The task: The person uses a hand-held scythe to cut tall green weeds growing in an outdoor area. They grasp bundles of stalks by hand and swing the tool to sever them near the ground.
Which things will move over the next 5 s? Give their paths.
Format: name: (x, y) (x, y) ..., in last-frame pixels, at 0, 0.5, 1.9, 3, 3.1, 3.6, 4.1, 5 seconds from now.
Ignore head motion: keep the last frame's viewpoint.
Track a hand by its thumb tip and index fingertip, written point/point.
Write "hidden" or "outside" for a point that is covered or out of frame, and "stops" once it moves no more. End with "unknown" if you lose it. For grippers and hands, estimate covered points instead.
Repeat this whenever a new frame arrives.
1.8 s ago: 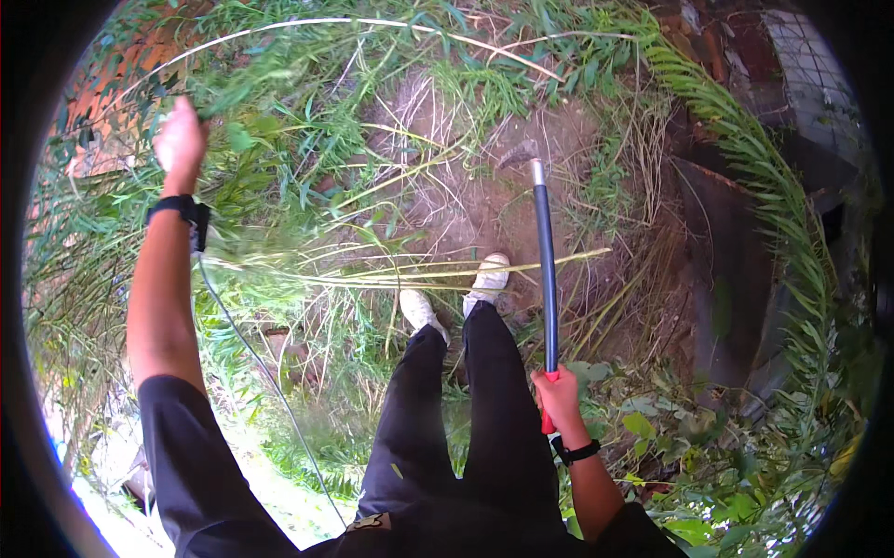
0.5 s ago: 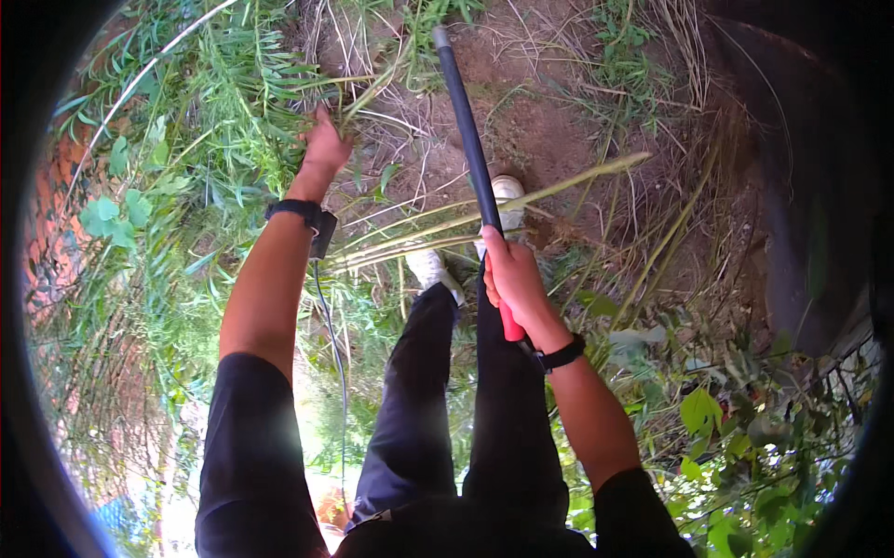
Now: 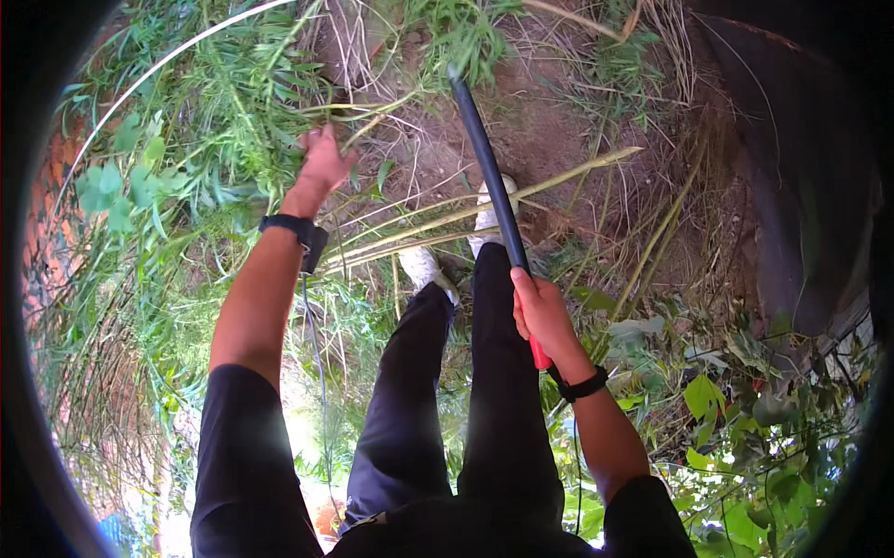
long sickle with red grip: (499, 198) (538, 276) (482, 233) (448, 244) (450, 231) (491, 323) (447, 244) (522, 277)
left hand: (349, 153)/(326, 118) (394, 186)/(374, 153) (393, 265)/(377, 227) (369, 284)/(346, 249) (367, 281)/(344, 248) (367, 279)/(345, 245) (367, 271)/(347, 242) (375, 267)/(351, 242)
right hand: (517, 269)/(520, 305) (557, 373)/(555, 406) (488, 280)/(488, 313) (459, 295)/(460, 327) (461, 285)/(462, 317) (520, 403)/(523, 429) (457, 311)/(464, 317) (532, 360)/(541, 370)

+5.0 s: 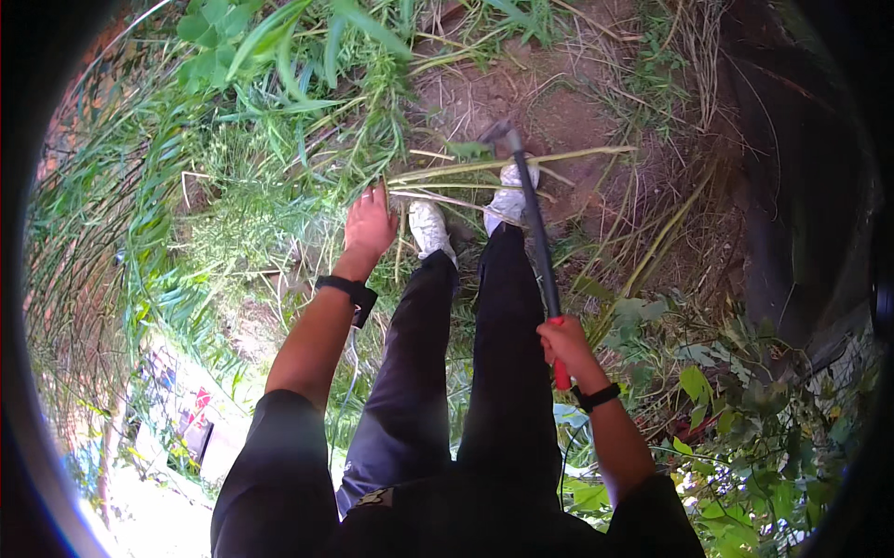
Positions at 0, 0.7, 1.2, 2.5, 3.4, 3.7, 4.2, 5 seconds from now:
long sickle with red grip: (539, 244) (561, 229) (614, 145) (359, 223) (392, 104) outside outside outside
bunch of cut green stalks: (370, 184) (347, 158) (292, 216) hidden hidden hidden hidden hidden
left hand: (392, 213)/(374, 184) (344, 177)/(346, 156) (360, 278)/(350, 254) (393, 432)/(391, 427) (247, 195)/(237, 182) (228, 75)/(216, 71) (239, 85)/(231, 94) (232, 88)/(224, 76)
right hand: (538, 328)/(546, 338) (543, 332)/(553, 341) (576, 303)/(581, 315) (602, 296)/(634, 282) (464, 199)/(500, 239) (500, 13)/(527, 65) outside outside

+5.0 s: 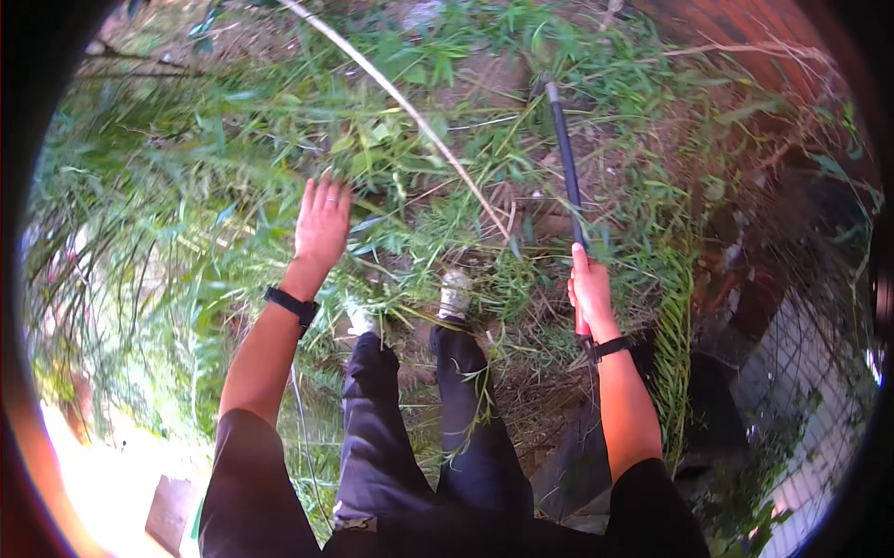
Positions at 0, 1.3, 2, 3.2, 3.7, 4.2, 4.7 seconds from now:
long sickle with red grip: (573, 193) (577, 280) (607, 321) (608, 282) (683, 186) (664, 245) (650, 190)
handful of leafy green weeds: (307, 160) (307, 160) (360, 210) (388, 230) hidden hidden hidden
bundle of tall narrow-leaved weeds: hidden hidden hidden (544, 128) (519, 155) (521, 166) (519, 165)
left hand: (342, 209)/(343, 188) (302, 247)/(291, 226) (409, 233)/(385, 233) (550, 161)/(517, 113) (531, 166)/(493, 176) (530, 176)/(496, 187) (531, 178)/(499, 190)
right hand: (576, 246)/(576, 279) (573, 344)/(566, 369) (588, 396)/(572, 419) (586, 357)/(573, 369) (667, 210)/(651, 229) (638, 285)/(621, 304) (638, 233)/(627, 256)

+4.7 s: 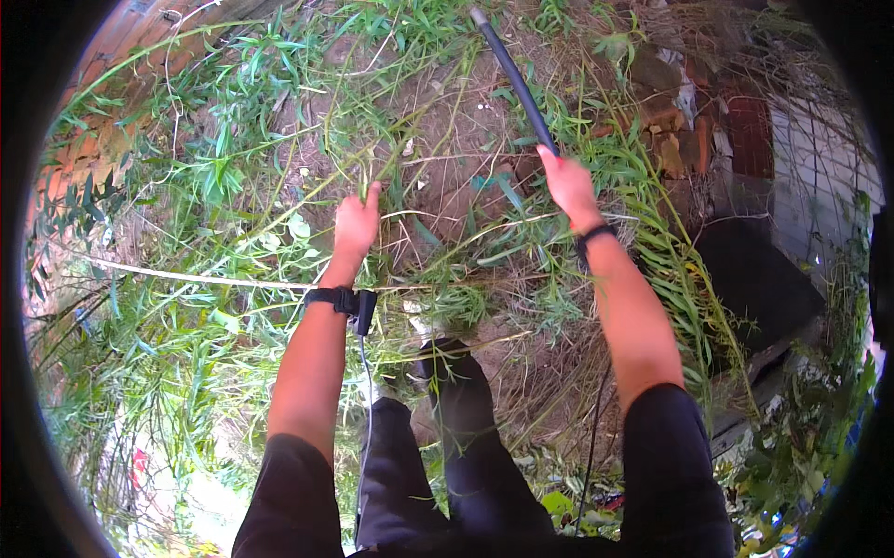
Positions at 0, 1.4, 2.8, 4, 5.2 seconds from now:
long sickle with red grip: (522, 95) (604, 235) (386, 485) (471, 543) outside
long pale dry stalk: (265, 283) (265, 283) (265, 283) (330, 422) (361, 555)
bundle of tall narrow-leaved weeds: (363, 179) (341, 291) (217, 472) (195, 504) outside
left hand: (377, 183)/(367, 212) (381, 277)/(359, 280) (311, 510)/(299, 501) (316, 530)/(291, 521) outside
right hand: (539, 149)/(552, 179) (564, 363)/(554, 380) (427, 519)/(449, 529) outside outside

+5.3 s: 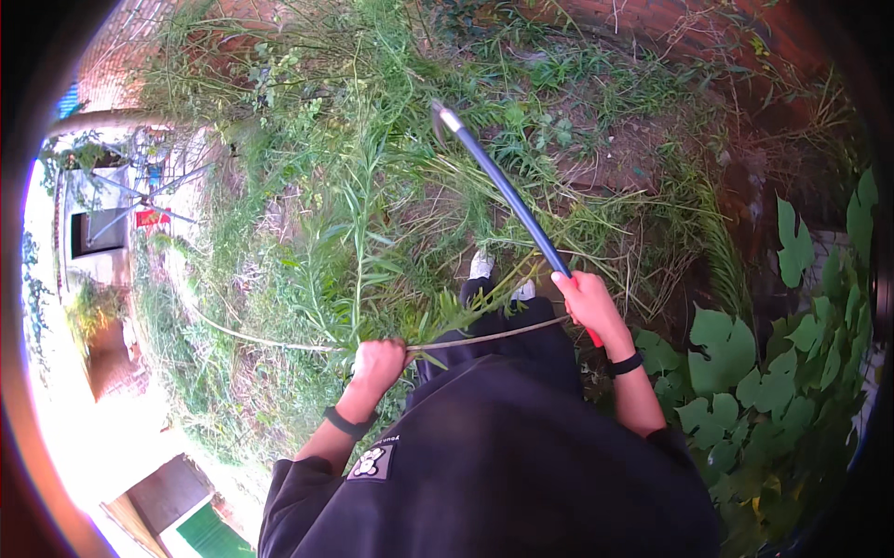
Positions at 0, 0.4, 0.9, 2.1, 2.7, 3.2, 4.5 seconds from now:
long sickle with red grip: (521, 209) (410, 218) (403, 117) (471, 75) (519, 73) (540, 109) (546, 101)
long pale dry stalk: (377, 347) (389, 369) (399, 275) (442, 203) stops
bundle of tall narrow-leaved weeds: (360, 286) (323, 319) (330, 230) (269, 167) (210, 277) (235, 404) (325, 329)
left hand: (410, 356)/(392, 354) (374, 384)/(354, 385) (384, 287)/(376, 280) (261, 189)/(274, 201) (185, 323)/(192, 327) (224, 433)/(237, 423) (260, 342)/(263, 346)
right hand: (555, 276)/(567, 299) (473, 256)/(499, 256) (463, 176)/(492, 185) (549, 166)/(563, 184) (551, 143)/(554, 171) (557, 157)/(565, 186) (567, 149)/(575, 179)

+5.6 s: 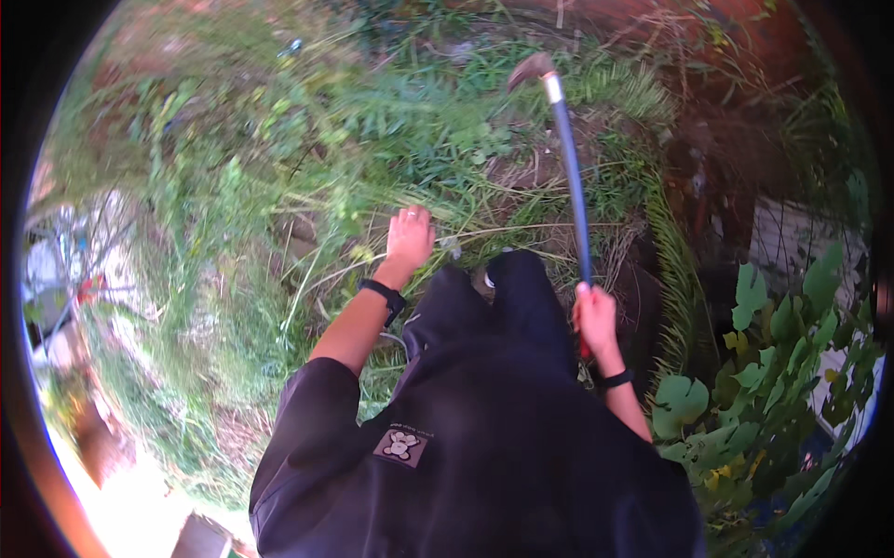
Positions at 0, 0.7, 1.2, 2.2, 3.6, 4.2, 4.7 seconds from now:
long sickle with red grip: (577, 202) (658, 264) (605, 194) (534, 145) (539, 94) (538, 111) (562, 168)
broad-leaved green vine: hidden (462, 163) (453, 162) (446, 177) (462, 173) (454, 170) (452, 173)
left hand: (429, 230)/(424, 218) (422, 202)/(408, 206) (412, 201)/(416, 181) (394, 232)/(390, 230) (443, 200)/(436, 211) (444, 203)/(436, 212) (435, 200)/(427, 211)
right hand: (579, 286)/(578, 307) (638, 313)/(624, 333) (602, 244)/(599, 271) (541, 175)/(544, 196) (551, 130)/(556, 135) (541, 143)/(546, 147) (563, 204)/(566, 211)

